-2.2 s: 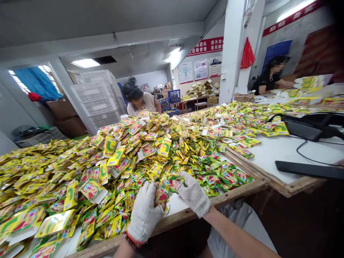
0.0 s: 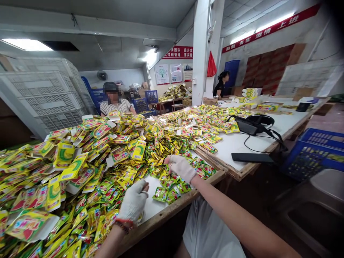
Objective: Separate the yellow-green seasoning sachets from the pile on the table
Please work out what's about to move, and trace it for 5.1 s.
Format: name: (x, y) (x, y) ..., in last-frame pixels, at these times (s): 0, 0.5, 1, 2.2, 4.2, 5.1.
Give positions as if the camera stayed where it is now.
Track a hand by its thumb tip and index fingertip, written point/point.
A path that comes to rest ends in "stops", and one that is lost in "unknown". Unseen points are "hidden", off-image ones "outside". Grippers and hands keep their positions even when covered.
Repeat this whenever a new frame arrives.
bunch of yellow-green sachets: hidden (166, 178) (163, 175) (151, 197) hidden hidden
small yellow-green carton: hidden hidden hidden (57, 208) (142, 217) (233, 146)
left hand: (148, 186)/(150, 187) (154, 196)/(153, 195) (144, 185)/(141, 184) (70, 219)/(70, 206) (141, 205)/(139, 201) (111, 186)/(110, 176)
right hand: (169, 163)/(165, 159) (168, 169)/(168, 170) (169, 167)/(169, 172) (151, 194)/(151, 191) (152, 204)/(159, 205) (166, 179)/(165, 173)

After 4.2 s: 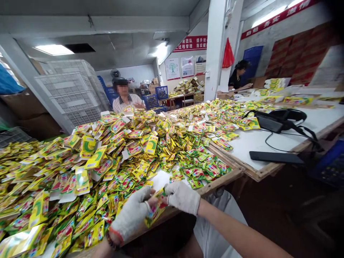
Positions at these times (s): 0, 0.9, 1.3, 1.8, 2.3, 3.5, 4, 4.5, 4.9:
small yellow-green carton: (155, 206) (252, 142) stops
bunch of yellow-green sachets: hidden (177, 173) (179, 171) (172, 175) (171, 184) (167, 179) (171, 187) (168, 183) hidden
small yellow-green carton: hidden hidden hidden hidden hidden (151, 187) (162, 192) (161, 190) (165, 192)
left hand: (154, 195)/(153, 192) (127, 176)/(125, 167) (173, 185)/(171, 181) (165, 184)/(161, 179) (171, 183)/(169, 187) (157, 193)/(148, 174) (155, 200)/(159, 182) (155, 197)/(156, 180) (163, 196)/(161, 179)
right hand: (165, 195)/(172, 197) (177, 173)/(176, 167) (182, 171)/(181, 167) (177, 173)/(176, 169) (173, 183)/(171, 178) (166, 178)/(168, 177) (171, 187)/(171, 183) (171, 185)/(173, 188) (169, 188)/(171, 190)

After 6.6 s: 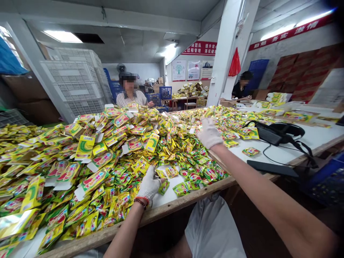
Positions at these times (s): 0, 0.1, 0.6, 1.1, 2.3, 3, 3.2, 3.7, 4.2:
bunch of yellow-green sachets: (171, 172) (171, 172) (165, 178) (173, 175) (163, 174) (164, 195) (164, 200) (169, 187) (169, 191)
small yellow-green carton: (94, 181) (94, 181) (94, 181) (94, 181) (94, 181) (113, 191) (122, 194) (139, 191) (157, 194)
left hand: (162, 178)/(157, 166) (161, 183)/(160, 168) (166, 192)/(159, 187) (151, 171)/(150, 170) (163, 177)/(162, 175) (107, 173)/(101, 172) (102, 195)/(122, 174) (136, 199)/(136, 178) (156, 202)/(156, 186)
right hand: (197, 131)/(200, 122) (185, 147)/(183, 144) (173, 174)/(170, 171) (172, 173)/(174, 171) (168, 174)/(167, 167) (166, 189)/(165, 191) (168, 198)/(164, 197) (168, 183)/(167, 179) (166, 189)/(163, 186)

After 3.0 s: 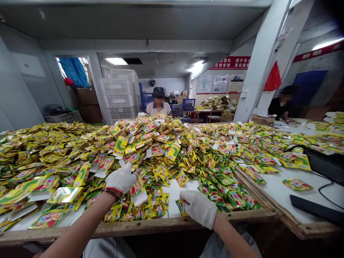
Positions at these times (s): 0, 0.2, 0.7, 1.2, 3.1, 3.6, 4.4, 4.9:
bunch of yellow-green sachets: (182, 207) (181, 212) (188, 200) (188, 204) hidden hidden hidden hidden
small yellow-green carton: (137, 188) (143, 194) (158, 195) (174, 204) hidden hidden hidden hidden
bunch of yellow-green sachets: hidden hidden hidden hidden (181, 184) (184, 186) (192, 187) (200, 182)
small yellow-green carton: (173, 152) (173, 152) (173, 152) (173, 152) (173, 152) (173, 152) (177, 153) (179, 160)
left hand: (135, 171)/(130, 169) (129, 189)/(146, 175) (155, 202)/(158, 182) (173, 211)/(175, 195) (177, 181)/(176, 182) (181, 181)/(176, 181) (174, 155)/(170, 153) (180, 166)/(181, 157)
right hand: (184, 201)/(183, 203) (186, 211)/(182, 209) (189, 195)/(187, 191) (186, 201)/(183, 197) (206, 179)/(205, 179) (192, 180)/(190, 182) (193, 182)/(193, 181) (203, 180)/(201, 181)

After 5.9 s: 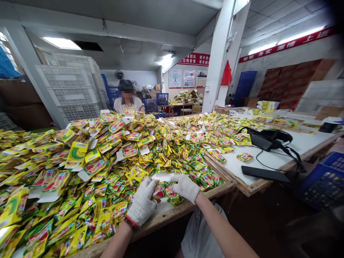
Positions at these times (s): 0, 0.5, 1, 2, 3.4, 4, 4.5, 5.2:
bunch of yellow-green sachets: hidden hidden hidden hidden (161, 182) (164, 189) (162, 189) (169, 180)
small yellow-green carton: (95, 168) (95, 168) (95, 168) (95, 168) (95, 168) (95, 168) (109, 164) (152, 189)
left hand: (155, 198)/(158, 183) (156, 196)/(155, 181) (157, 197)/(158, 182) (162, 191)/(161, 188) (159, 182)/(158, 183) (126, 174)/(126, 172) (111, 166)/(108, 161) (153, 198)/(149, 180)
right hand: (170, 186)/(166, 182) (170, 184)/(164, 182) (170, 184)/(165, 181) (162, 195)/(167, 197) (167, 179)/(166, 182) (160, 191)/(163, 185) (161, 183)/(163, 186) (169, 177)/(168, 178)

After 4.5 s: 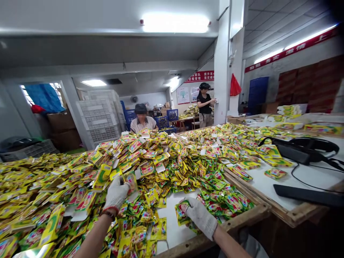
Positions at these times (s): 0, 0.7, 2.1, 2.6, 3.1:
bunch of yellow-green sachets: (182, 211) (189, 201) hidden hidden hidden
small yellow-green carton: (130, 183) (172, 212) hidden hidden (180, 204)
left hand: (132, 185)/(129, 180) (174, 222)/(167, 201) unknown
right hand: (181, 204)/(183, 208) (189, 197)/(187, 199) (186, 210)/(182, 208) (188, 197)/(187, 197) (182, 208)/(186, 215)

